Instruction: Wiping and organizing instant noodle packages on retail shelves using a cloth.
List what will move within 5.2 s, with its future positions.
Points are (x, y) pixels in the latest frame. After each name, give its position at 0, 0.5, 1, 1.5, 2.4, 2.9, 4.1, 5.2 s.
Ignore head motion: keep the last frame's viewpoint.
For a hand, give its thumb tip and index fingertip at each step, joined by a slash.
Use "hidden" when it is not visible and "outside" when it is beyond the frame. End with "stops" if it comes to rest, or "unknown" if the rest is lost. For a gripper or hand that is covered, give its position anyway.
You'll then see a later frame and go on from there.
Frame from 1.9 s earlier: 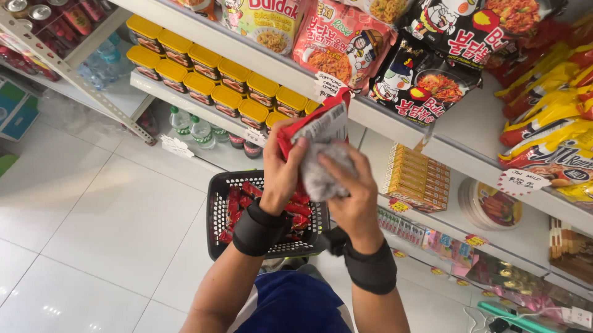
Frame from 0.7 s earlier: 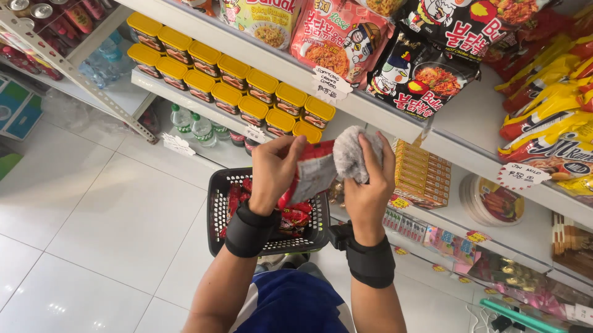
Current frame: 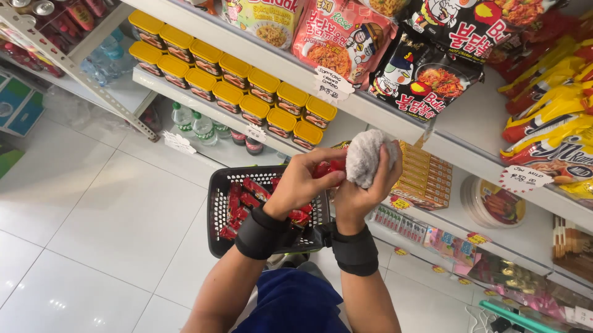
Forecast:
gray wiping cloth: (367, 157) (342, 157) (335, 151) (363, 140) (304, 169) (326, 134) (361, 133) (346, 158)
red Buldak noodle packet: (330, 170) (325, 140) (311, 159) (312, 153) (302, 119) (299, 137) (271, 128) (265, 124)
left hand: (340, 176)/(346, 153) (306, 133)/(309, 147) (302, 124)/(312, 131) (263, 110)/(291, 102) (268, 113)/(284, 95) (293, 123)/(307, 102) (216, 122)/(248, 104) (200, 113)/(239, 94)
right hand: (348, 157)/(381, 144) (344, 168)/(344, 146) (333, 164)/(334, 135) (353, 147)/(354, 135) (308, 187)/(301, 156) (334, 147)/(334, 115) (342, 150)/(344, 123) (335, 168)/(345, 143)

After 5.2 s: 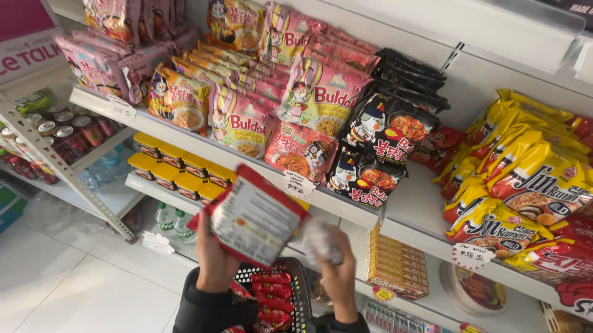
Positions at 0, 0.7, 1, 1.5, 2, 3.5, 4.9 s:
gray wiping cloth: (321, 243) (304, 244) (310, 232) (319, 267) (301, 288) (299, 257) (405, 276)
red Buldak noodle packet: (252, 217) (287, 287) (290, 286) (273, 249) (265, 257) (268, 245) (399, 226)
left hand: (201, 210)/(233, 194) (283, 232)/(292, 225) (303, 241)/(315, 225) (267, 199)/(280, 194) (253, 202)/(269, 197) (260, 197)/(278, 206) (355, 231)/(354, 212)
right hand: (312, 253)/(318, 231) (302, 254)/(306, 229) (307, 246)/(313, 222) (318, 271)/(314, 251) (307, 297)/(299, 275) (298, 278)/(293, 253) (408, 277)/(413, 262)

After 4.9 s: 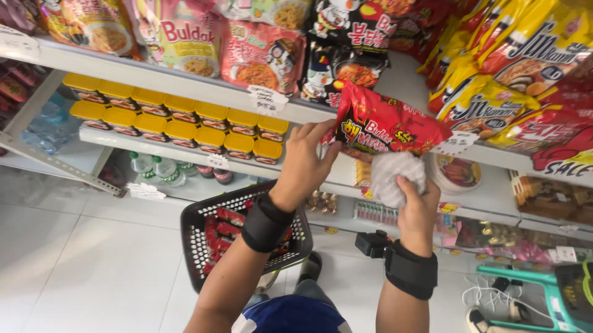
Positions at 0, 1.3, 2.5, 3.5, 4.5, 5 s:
gray wiping cloth: (397, 178) hidden hidden hidden (437, 129) (292, 185)
red Buldak noodle packet: (387, 128) (401, 32) (395, 21) (387, 40) (412, 51) (412, 51)
left hand: (339, 146)/(335, 123) (390, 45)/(387, 46) (375, 38)/(373, 42) (374, 53)/(373, 53) (437, 152)/(450, 110) (288, 205)/(289, 167)
right hand: (400, 179)/(404, 162) (393, 56)/(397, 54) (388, 53)/(392, 41) (383, 62)/(389, 62) (439, 132)/(438, 116) (285, 191)/(296, 178)

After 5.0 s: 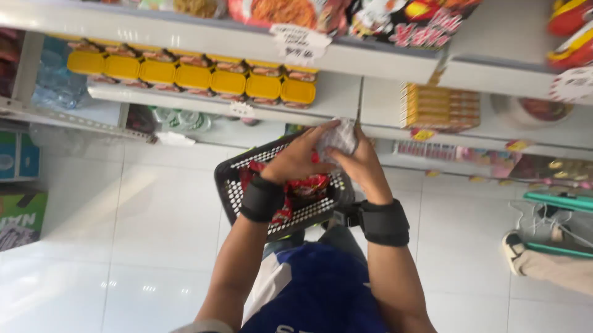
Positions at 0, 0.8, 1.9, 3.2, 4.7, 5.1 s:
gray wiping cloth: (337, 141) (296, 154) (300, 181) (290, 178) (288, 181) (330, 123)
red Buldak noodle packet: hidden (272, 158) (303, 156) (284, 137) (280, 136) (290, 182)
left hand: (333, 167)/(333, 118) (290, 169)/(288, 165) (296, 157)/(299, 149) (266, 145)/(267, 127) (261, 153)/(270, 126) (284, 178)/(294, 145)
right hand: (328, 149)/(340, 129) (290, 161)/(305, 144) (297, 191)/(299, 164) (288, 191)/(297, 167) (281, 194)/(274, 176) (323, 135)/(322, 113)

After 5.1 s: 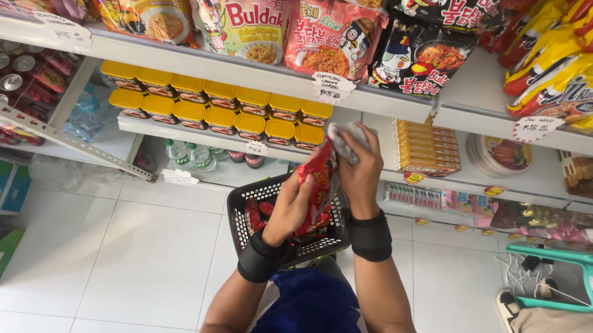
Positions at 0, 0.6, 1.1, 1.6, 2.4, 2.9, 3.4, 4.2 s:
gray wiping cloth: (347, 141) (332, 160) (301, 196) (310, 165) (347, 171) (325, 197) (316, 200) hidden
red Buldak noodle packet: (317, 183) (303, 169) (281, 153) (289, 150) (299, 172) (270, 146) (273, 151) (305, 194)
left hand: (313, 178)/(320, 154) (287, 161)/(285, 137) (256, 150)/(258, 128) (275, 153)/(281, 134) (251, 146)/(263, 139) (209, 147)/(227, 136) (212, 153)/(229, 135) (268, 144)/(284, 149)
right hand: (341, 151)/(342, 132) (325, 173)/(324, 151) (299, 214)/(287, 201) (309, 180)/(299, 162) (329, 181)/(340, 153) (332, 196)/(327, 177) (323, 194)/(319, 182) (317, 193)/(319, 169)

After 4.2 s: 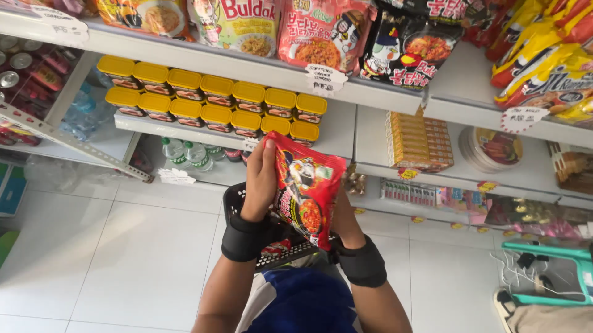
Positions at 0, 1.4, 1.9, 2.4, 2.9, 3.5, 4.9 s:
gray wiping cloth: hidden (450, 185) (520, 132) (515, 68) (499, 48) (489, 24) (460, 37)
red Buldak noodle packet: (304, 190) (404, 148) (505, 91) (536, 27) (521, 12) outside outside
left hand: (268, 139)/(285, 145) (347, 152)/(347, 133) (457, 99)/(449, 86) (512, 40)/(501, 13) (498, 16)/(473, 2) outside outside
right hand: (316, 189)/(319, 166) (472, 185)/(460, 163) (529, 128)/(540, 116) (516, 65)/(528, 53) (490, 44)/(502, 26) (494, 13)/(496, 7) (465, 8)/(464, 14)

